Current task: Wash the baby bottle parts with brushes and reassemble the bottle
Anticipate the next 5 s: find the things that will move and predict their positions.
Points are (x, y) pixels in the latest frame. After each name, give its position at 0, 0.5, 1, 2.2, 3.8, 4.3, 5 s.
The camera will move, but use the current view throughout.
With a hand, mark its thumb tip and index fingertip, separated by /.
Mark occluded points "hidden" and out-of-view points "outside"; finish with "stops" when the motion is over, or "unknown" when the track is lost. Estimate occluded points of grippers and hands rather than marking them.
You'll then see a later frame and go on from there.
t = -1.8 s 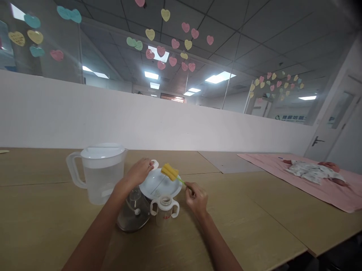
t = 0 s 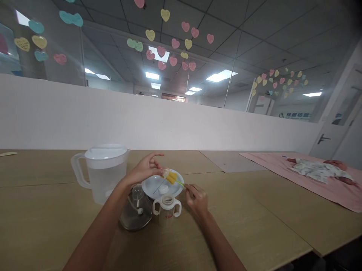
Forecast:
clear dome bottle cap: (166, 173) (158, 178) (140, 199) hidden hidden (135, 209) (137, 195)
bottle straw with clear disc and white weight: (138, 205) (138, 205) (138, 205) (138, 205) hidden (127, 220) (127, 220)
left hand: (164, 172)/(164, 157) (156, 174)/(163, 165) (143, 196)/(145, 191) unknown

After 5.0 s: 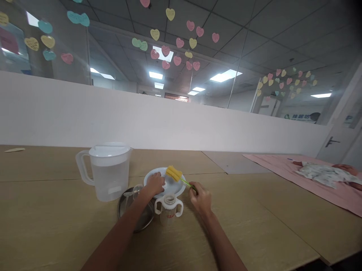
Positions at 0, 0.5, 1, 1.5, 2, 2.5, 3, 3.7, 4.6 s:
yellow sponge brush with green handle: (181, 178) (185, 175) (182, 179) (183, 181) (185, 178) (188, 175) (192, 172) (188, 174) (195, 173)
clear baby bottle with white handles: (169, 209) (169, 209) (169, 209) (169, 209) (169, 209) (169, 209) (176, 209) (160, 167) (155, 166)
white collar ring with nipple: (162, 185) (172, 173) (169, 167) (166, 168) (141, 201) (138, 208) stops
left hand: (162, 189)/(164, 187) (172, 175)/(172, 173) (169, 171)/(167, 169) (168, 173)/(169, 164) (149, 201)/(140, 200) (161, 186)/(155, 181) (177, 221)/(179, 202) (168, 173)/(168, 158) (160, 166)/(163, 157)
right hand: (193, 189)/(189, 185) (196, 188)/(192, 184) (195, 190)/(190, 186) (195, 191)/(191, 187) (196, 190)/(193, 186) (198, 188)/(195, 184) (201, 186)/(199, 180) (200, 189)/(196, 181) (205, 186)/(201, 180)

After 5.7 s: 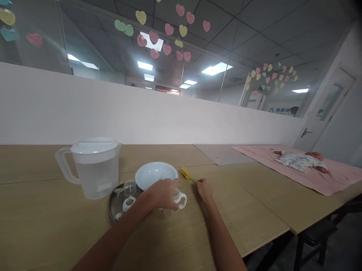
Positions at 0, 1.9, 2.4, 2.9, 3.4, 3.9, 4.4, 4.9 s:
yellow sponge brush with green handle: (191, 179) (175, 183) stops
bottle straw with clear disc and white weight: (118, 202) hidden (137, 163) (159, 156) (156, 153) (157, 153) stops
thin wire straw brush: hidden (183, 147) (185, 146) (183, 145) (181, 145) (172, 147) (170, 148) (164, 151)
right hand: (201, 184)/(198, 184) (191, 137)/(187, 144) (196, 133)/(190, 144) (193, 134)/(183, 146) (190, 137)/(182, 148) (175, 140)/(169, 152) (176, 138)/(171, 145) (165, 143)/(162, 152)

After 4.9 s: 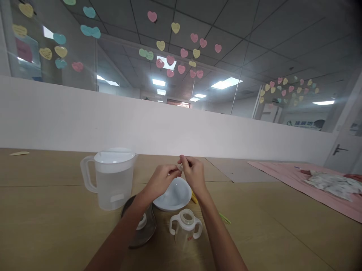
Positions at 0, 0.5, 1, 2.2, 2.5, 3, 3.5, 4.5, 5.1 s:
white collar ring with nipple: (141, 221) (141, 221) (141, 221) (141, 221) (141, 221) (141, 221) (142, 215) (163, 185) (176, 166)
bottle straw with clear disc and white weight: (179, 168) (177, 166) (177, 166) (174, 170) (176, 179) (177, 190) (180, 186) (181, 198) (185, 218)
thin wire straw brush: (182, 163) (183, 160) (187, 156) (170, 197) stops
left hand: (180, 171)/(180, 179) (178, 169)/(178, 176) (179, 169)/(180, 178) (170, 174)/(174, 174) (153, 196)/(159, 192) unknown
right hand: (184, 155)/(180, 164) (189, 154)/(186, 160) (186, 153)/(182, 162) (170, 172)/(166, 172) (176, 180)/(174, 182) (183, 191)/(180, 194) (180, 187)/(179, 190) (185, 201)/(182, 200) (169, 173)/(171, 159)

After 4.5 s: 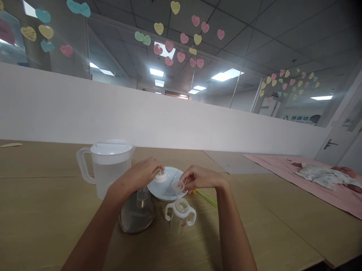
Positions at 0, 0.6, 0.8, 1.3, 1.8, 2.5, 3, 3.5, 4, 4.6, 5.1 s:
white collar ring with nipple: (161, 176) (174, 158) (181, 159) (189, 157) (200, 155) (197, 185) (196, 190) (195, 191) (195, 189) (195, 189) (186, 195)
bottle straw with clear disc and white weight: (179, 189) (183, 207) (183, 207) (183, 207) (183, 207) (181, 205) (180, 205) (182, 206) (181, 207) (183, 209) (178, 215)
left hand: (160, 169)/(162, 176) (170, 159)/(170, 163) (173, 155)/(173, 162) (175, 154)/(177, 157) (182, 174)/(179, 167) (182, 209)/(183, 200) (182, 210)/(181, 202) (182, 212)/(182, 203) (181, 213)/(182, 206) (183, 214)/(182, 206) (181, 206)/(176, 202)
right hand: (183, 191)/(179, 191) (167, 165)/(169, 151) (169, 165)/(169, 157) (176, 160)/(176, 150) (195, 151)/(197, 157) (197, 183)/(192, 180) (196, 189)/(194, 185) (196, 189)/(195, 186) (197, 187)/(195, 184) (196, 187)/(195, 185) (186, 193)/(186, 190)

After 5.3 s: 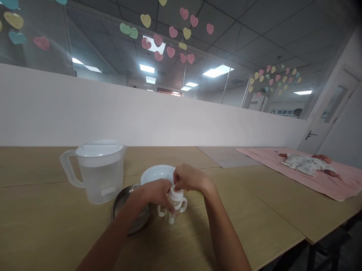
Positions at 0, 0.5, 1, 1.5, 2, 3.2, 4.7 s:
clear dome bottle cap: hidden hidden hidden hidden hidden (129, 189) (174, 190)
left hand: (175, 214)/(174, 203) (171, 214)/(176, 202) (168, 213)/(177, 201) (168, 213)/(175, 196) (169, 213)/(170, 200) (134, 185)/(134, 180) (172, 192)/(162, 159)
right hand: (179, 191)/(178, 188) (177, 192)/(172, 192) (175, 192)/(169, 192) (170, 193)/(169, 193) (171, 204)/(174, 191) (166, 202)/(173, 184) (174, 203)/(185, 179)

